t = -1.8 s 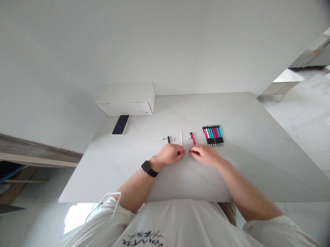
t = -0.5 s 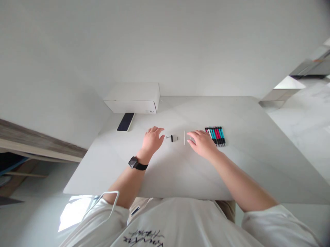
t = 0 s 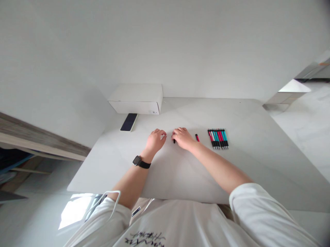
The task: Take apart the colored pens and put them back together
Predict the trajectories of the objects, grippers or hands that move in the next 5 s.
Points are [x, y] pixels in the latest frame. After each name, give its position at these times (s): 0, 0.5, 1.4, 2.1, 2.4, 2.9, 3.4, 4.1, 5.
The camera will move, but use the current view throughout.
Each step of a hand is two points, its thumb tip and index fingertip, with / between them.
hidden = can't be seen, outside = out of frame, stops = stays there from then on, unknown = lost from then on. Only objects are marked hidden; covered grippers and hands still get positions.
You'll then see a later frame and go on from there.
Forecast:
black pen grip section: [174, 141] [186, 131] [188, 139] [187, 140] [186, 140] [187, 140] [187, 140] [187, 140] [184, 142]
silver pen tip cone: [163, 136] [175, 132] [181, 139] [182, 140] [181, 140] [182, 140] [181, 140] [182, 140] [179, 142]
left hand: [166, 136]/[166, 136] [176, 132]/[175, 132] [183, 140]/[181, 139] [183, 141]/[181, 140] [182, 141]/[181, 140] [183, 141]/[181, 141] [182, 141]/[181, 141] [183, 141]/[181, 141] [184, 145]/[184, 141]
right hand: [175, 139]/[173, 141] [188, 134]/[184, 131] [191, 141]/[189, 139] [192, 141]/[187, 140] [190, 141]/[187, 140] [189, 142]/[188, 136] [189, 142]/[189, 138] [190, 142]/[189, 139] [188, 144]/[186, 142]

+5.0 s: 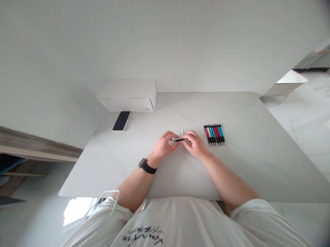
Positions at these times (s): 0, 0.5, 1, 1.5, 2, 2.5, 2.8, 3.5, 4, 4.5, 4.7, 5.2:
black pen grip section: [179, 140] [173, 133] [168, 127] [172, 131] [174, 134] [173, 134] [173, 135] [170, 131] [169, 131] [172, 133] [173, 134] [174, 136]
white ink refill: [183, 135] [183, 135] [183, 135] [183, 135] [183, 135] [183, 135] [181, 138] [178, 143] [176, 145] [193, 121] [192, 126] [188, 131]
small metal pen spring: hidden [175, 138] [178, 134] [181, 129] [180, 130] [177, 133] [177, 134] hidden hidden hidden hidden hidden
right hand: [184, 141]/[182, 139] [180, 137]/[178, 135] [177, 139]/[176, 136] [183, 130]/[183, 130] [182, 130]/[182, 130] [180, 133]/[177, 132] [180, 134]/[177, 133] [183, 142]/[181, 141] [183, 147]/[180, 145] [193, 123]/[192, 123] [194, 126]/[193, 126] [190, 131]/[189, 132]

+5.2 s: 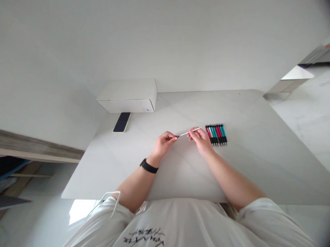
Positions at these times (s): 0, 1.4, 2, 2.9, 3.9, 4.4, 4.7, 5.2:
black pen grip section: [175, 137] [176, 138] [176, 141] [180, 149] stops
pink pen barrel: [195, 137] [195, 137] [195, 137] [190, 131] [176, 135] [177, 136] [178, 136] [180, 138]
white ink refill: [189, 132] [184, 136] [184, 141] [186, 150] stops
left hand: [178, 139]/[175, 139] [178, 139]/[177, 139] [179, 142]/[179, 142] [180, 147]/[179, 147] [176, 138]/[176, 136] [177, 140]/[177, 137] [178, 140]/[178, 138] [179, 141]/[180, 140]
right hand: [191, 132]/[190, 132] [188, 135]/[187, 136] [199, 133]/[197, 128] [193, 134]/[190, 131] [192, 139]/[191, 138] [190, 136]/[190, 136] [190, 135]/[190, 134] [189, 135]/[186, 134]

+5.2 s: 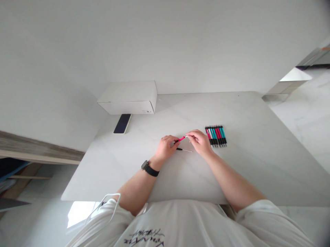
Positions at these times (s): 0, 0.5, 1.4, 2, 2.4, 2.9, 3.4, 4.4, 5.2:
black pen grip section: [179, 149] [179, 149] [178, 149] [174, 139] [172, 137] [173, 139] [175, 141] stops
pink pen barrel: [180, 140] [181, 140] [192, 133] [193, 132] [192, 134] [190, 137] [186, 140] [185, 142] [184, 142]
white ink refill: [187, 150] [187, 150] [186, 151] [182, 135] [181, 135] [181, 137] [179, 140] hidden hidden
silver pen tip cone: hidden hidden [173, 148] [169, 141] [167, 139] [168, 140] [170, 141] stops
left hand: [179, 143]/[180, 141] [179, 144]/[181, 142] [179, 151]/[181, 145] [176, 140]/[175, 139] [174, 139]/[173, 138] [174, 140]/[174, 139] [177, 142]/[177, 141] [178, 142]/[178, 142] [179, 144]/[179, 143]
right hand: [189, 137]/[186, 135] [187, 138]/[186, 135] [193, 132]/[192, 132] [193, 132]/[193, 132] [190, 135]/[189, 134] [189, 137]/[187, 136] [186, 142]/[184, 140] [186, 143]/[184, 142] [184, 143]/[182, 143]

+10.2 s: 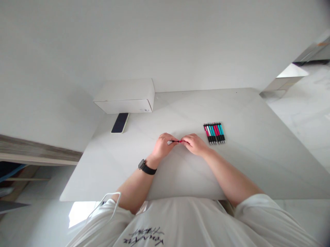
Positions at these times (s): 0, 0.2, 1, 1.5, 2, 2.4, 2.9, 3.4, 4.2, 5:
black pen grip section: [174, 141] [174, 142] [184, 130] [239, 119] [229, 131] [224, 138] stops
pink pen barrel: [182, 141] [181, 142] [195, 126] [236, 113] [225, 125] [221, 128] stops
silver pen tip cone: [170, 142] [170, 143] [178, 132] [199, 137] [215, 141] [225, 143] stops
left hand: [178, 143]/[178, 142] [179, 143]/[179, 143] [175, 138]/[174, 139] [175, 139]/[174, 140] [175, 140]/[175, 140] [176, 140]/[175, 141] [177, 139]/[177, 141] [175, 137]/[177, 141] [175, 137]/[176, 132] [207, 140]/[208, 128]
right hand: [182, 143]/[181, 144] [182, 143]/[182, 146] [198, 127]/[197, 126] [233, 114]/[233, 114] [226, 128]/[225, 126] [224, 129]/[223, 127] [214, 123]/[212, 120] [181, 140]/[180, 146] [180, 145]/[178, 146] [230, 129]/[229, 126]

